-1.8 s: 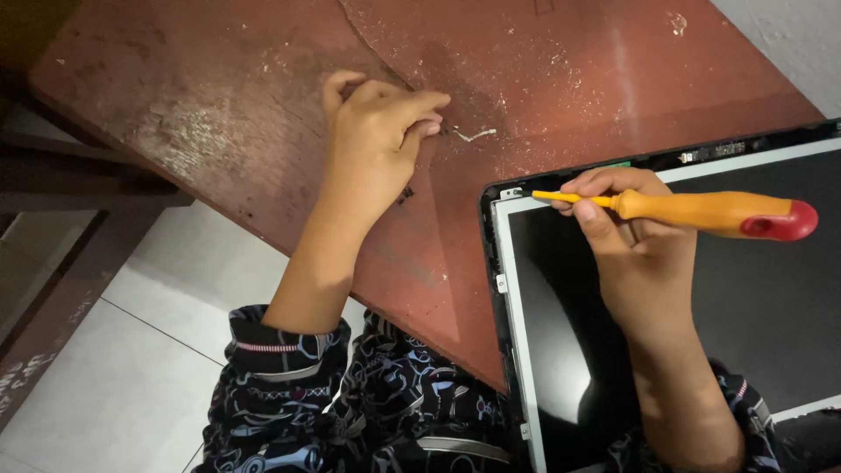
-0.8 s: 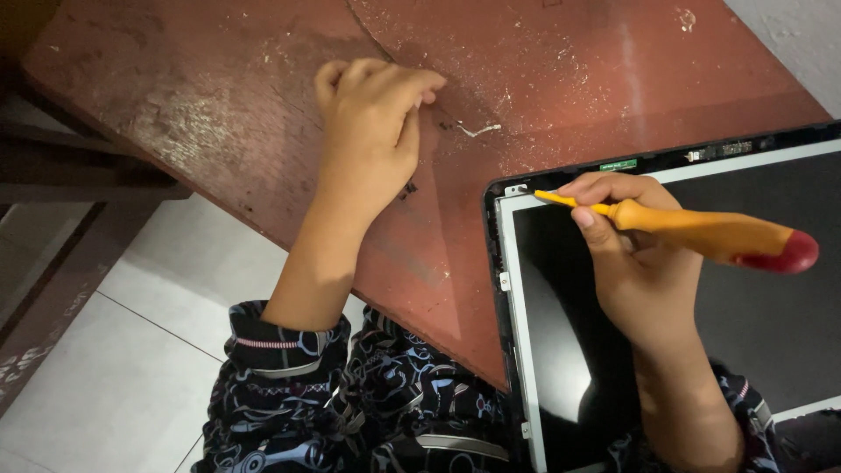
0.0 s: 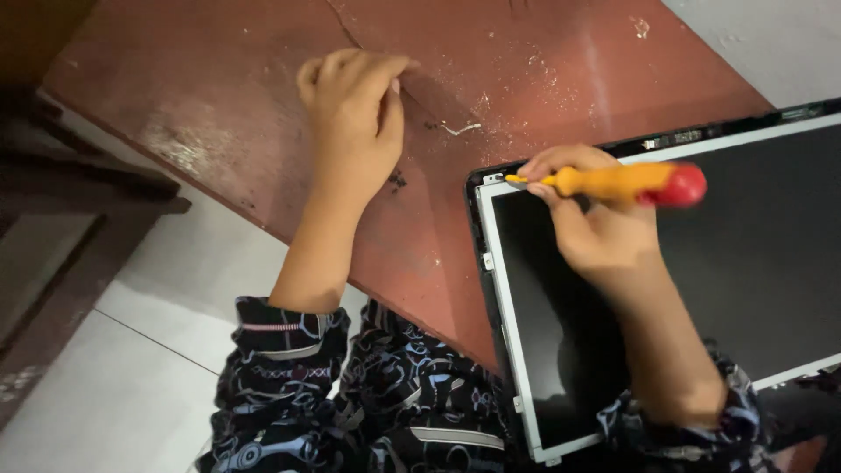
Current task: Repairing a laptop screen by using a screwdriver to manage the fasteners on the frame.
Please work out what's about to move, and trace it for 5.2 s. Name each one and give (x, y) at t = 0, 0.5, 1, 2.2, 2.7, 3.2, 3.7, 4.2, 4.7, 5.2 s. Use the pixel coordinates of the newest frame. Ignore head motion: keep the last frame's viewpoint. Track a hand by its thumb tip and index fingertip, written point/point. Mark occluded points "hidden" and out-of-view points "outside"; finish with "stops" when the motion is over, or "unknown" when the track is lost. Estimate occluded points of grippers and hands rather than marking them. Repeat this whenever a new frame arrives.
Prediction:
yellow screwdriver with red cap: (611, 183) (587, 147) (548, 148) (550, 161) (540, 153) (539, 153) (532, 150) (533, 153) (544, 154) (536, 151)
left hand: (384, 83)/(416, 71) (556, 182)/(663, 135) (617, 209)/(595, 111) (571, 200)/(552, 171) (543, 197)/(528, 169) (550, 199)/(537, 177) (541, 196)/(532, 176) (544, 199)/(524, 176) (540, 190)/(524, 173) (535, 189)/(517, 174)
right hand: (542, 186)/(538, 182) (560, 183)/(539, 174) (517, 176)/(511, 173) (534, 182)/(522, 186) (520, 185)/(516, 189) (519, 186)/(509, 185) (516, 183)/(508, 185) (514, 185)/(513, 192) (519, 184)/(519, 186) (513, 186)/(509, 176)

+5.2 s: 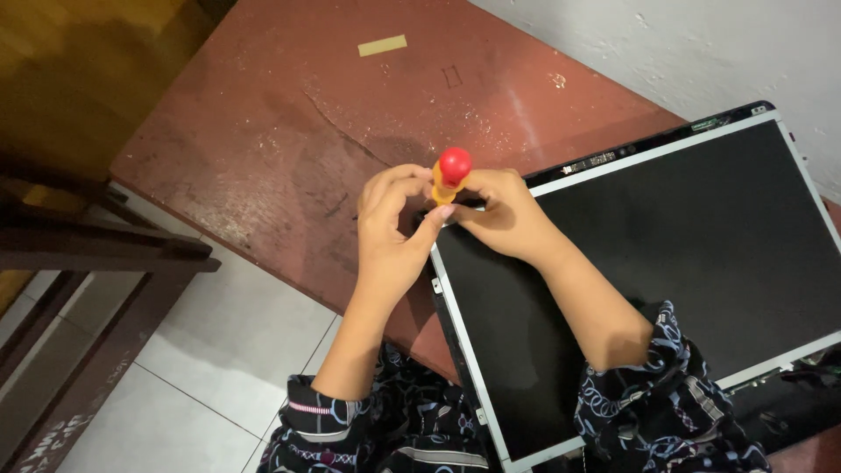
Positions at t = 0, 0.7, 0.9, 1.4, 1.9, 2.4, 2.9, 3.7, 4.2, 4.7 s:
yellow screwdriver with red cap: (448, 179) (474, 192) (492, 191) (488, 174) (496, 143) (504, 139) (534, 127) (530, 131) (523, 131) (521, 131)
left hand: (451, 207)/(434, 197) (450, 209)/(446, 195) (447, 206)/(449, 199) (447, 208)/(449, 194) (445, 219)/(429, 200) (439, 208)/(422, 208) (364, 158)/(360, 151) (374, 165)/(373, 161) (377, 168)/(378, 162) (366, 167)/(374, 157)
right hand: (438, 208)/(431, 200) (451, 212)/(437, 215) (467, 207)/(445, 207) (455, 209)/(446, 214) (443, 201)/(434, 198) (442, 197)/(433, 197) (460, 167)/(452, 162) (452, 175)/(450, 172) stops

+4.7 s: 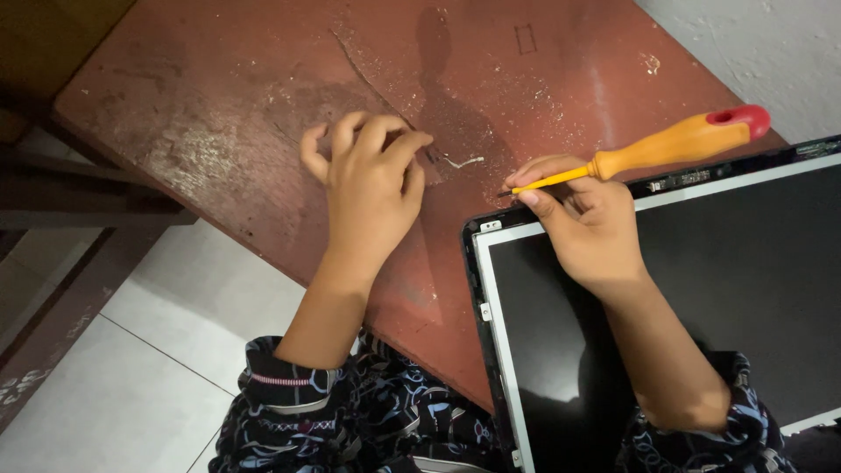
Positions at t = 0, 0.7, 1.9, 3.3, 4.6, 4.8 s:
yellow screwdriver with red cap: (641, 152) (638, 152) outside outside outside outside
laptop screen assembly: (694, 322) (694, 322) (694, 322) (698, 367) (693, 379) (735, 422)
left hand: (409, 157)/(423, 147) (409, 160)/(424, 153) (560, 219)/(573, 175) (563, 439)/(516, 403) (605, 394)/(577, 361) (614, 395)/(577, 375)
right hand: (522, 190)/(521, 184) (519, 188)/(518, 182) (763, 182)/(774, 187) outside outside outside

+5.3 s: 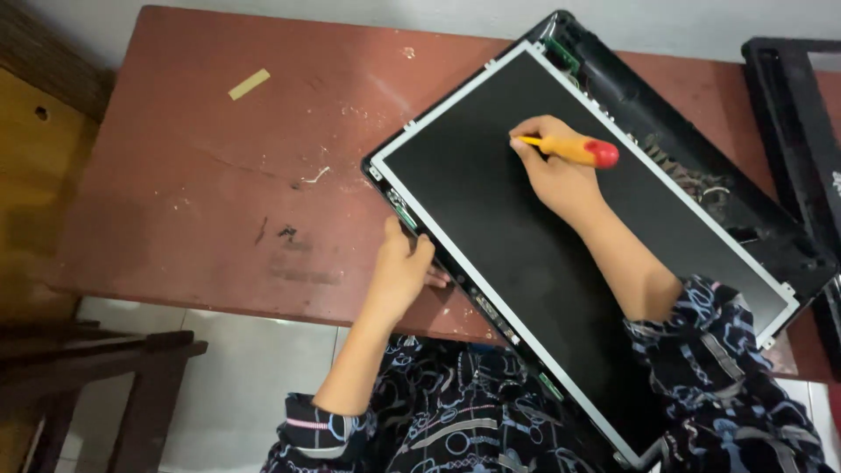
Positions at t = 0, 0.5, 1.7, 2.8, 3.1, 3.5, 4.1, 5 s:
yellow screwdriver with red cap: (568, 148) (405, 195) (362, 229) (340, 217) (342, 250) (331, 246) (337, 243) (353, 245)
laptop screen assembly: (598, 236) (576, 247) (560, 224) stops
left hand: (430, 238)/(418, 225) (431, 314)/(411, 317) (363, 244)/(321, 220) (347, 280)/(337, 265) (360, 269)/(347, 268) (355, 271)/(348, 272) (356, 269)/(349, 268) (363, 268)/(349, 262)
right hand: (514, 143)/(516, 134) (364, 248)/(367, 249) (366, 258)/(354, 259) (340, 262)/(333, 243) (340, 270)/(332, 261) (340, 277)/(332, 250) (337, 270)/(310, 230) (337, 272)/(336, 264)

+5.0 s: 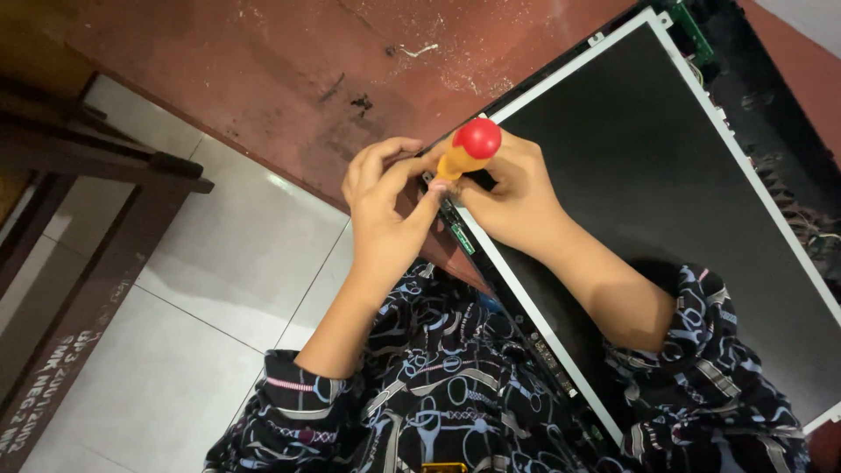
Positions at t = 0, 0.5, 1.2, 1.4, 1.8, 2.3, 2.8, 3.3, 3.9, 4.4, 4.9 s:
yellow screwdriver with red cap: (464, 154) (490, 147) (456, 139) (448, 156) (463, 152) (445, 131) (469, 135) (576, 33) (558, 55) stops
left hand: (448, 184)/(436, 170) (444, 184)/(439, 173) (423, 180)/(427, 158) (435, 182)/(431, 170) (442, 196)/(427, 168) (434, 184)/(427, 180) (436, 183)/(421, 183) (360, 28)/(366, 20) (349, 36)/(379, 24) (367, 40)/(378, 5) (361, 54)/outside
right hand: (429, 177)/(434, 167) (433, 176)/(435, 124) (437, 168)/(437, 158) (438, 168)/(437, 169) (432, 171)/(441, 168) (422, 181)/(439, 143) (438, 167)/(444, 151) (519, 78)/(544, 46) (512, 97)/(524, 66) stops

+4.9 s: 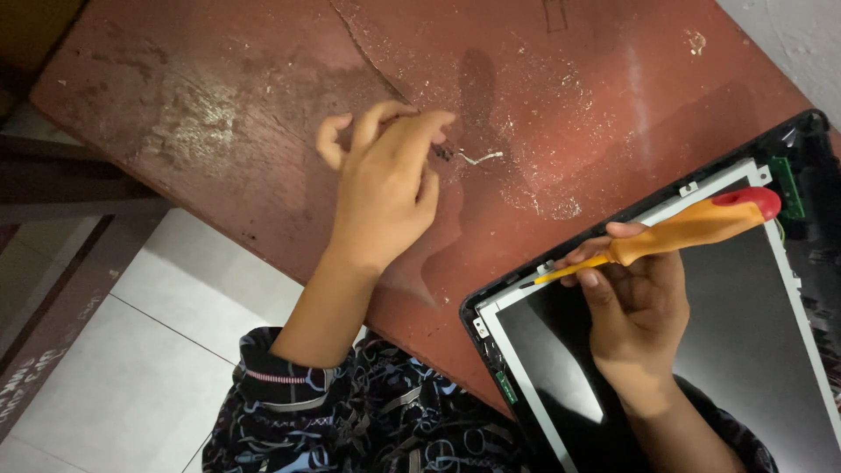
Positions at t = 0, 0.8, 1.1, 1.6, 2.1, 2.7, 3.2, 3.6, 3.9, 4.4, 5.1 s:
yellow screwdriver with red cap: (660, 239) (731, 270) (700, 257) (622, 230) (600, 284) (621, 265) (612, 270) (609, 279) (639, 260) (629, 244) (627, 280)
left hand: (414, 172)/(450, 122) (385, 162)/(407, 116) (376, 174)/(394, 125) (651, 374)/(692, 224) (701, 327)/(660, 298) (632, 321)/(606, 295) (617, 313)/(601, 288) (616, 319)/(593, 290) (609, 307)/(601, 291) (601, 298)/(608, 280) (620, 323)/(612, 291)
right hand: (590, 267)/(613, 234) (631, 275)/(673, 258) (612, 275)/(647, 256) (573, 271)/(570, 249) (568, 277)/(573, 276) (593, 275)/(575, 269) (581, 279)/(579, 287) (566, 288)/(574, 277) (572, 290)/(565, 281) (568, 272)/(565, 275) (575, 276)/(576, 277)

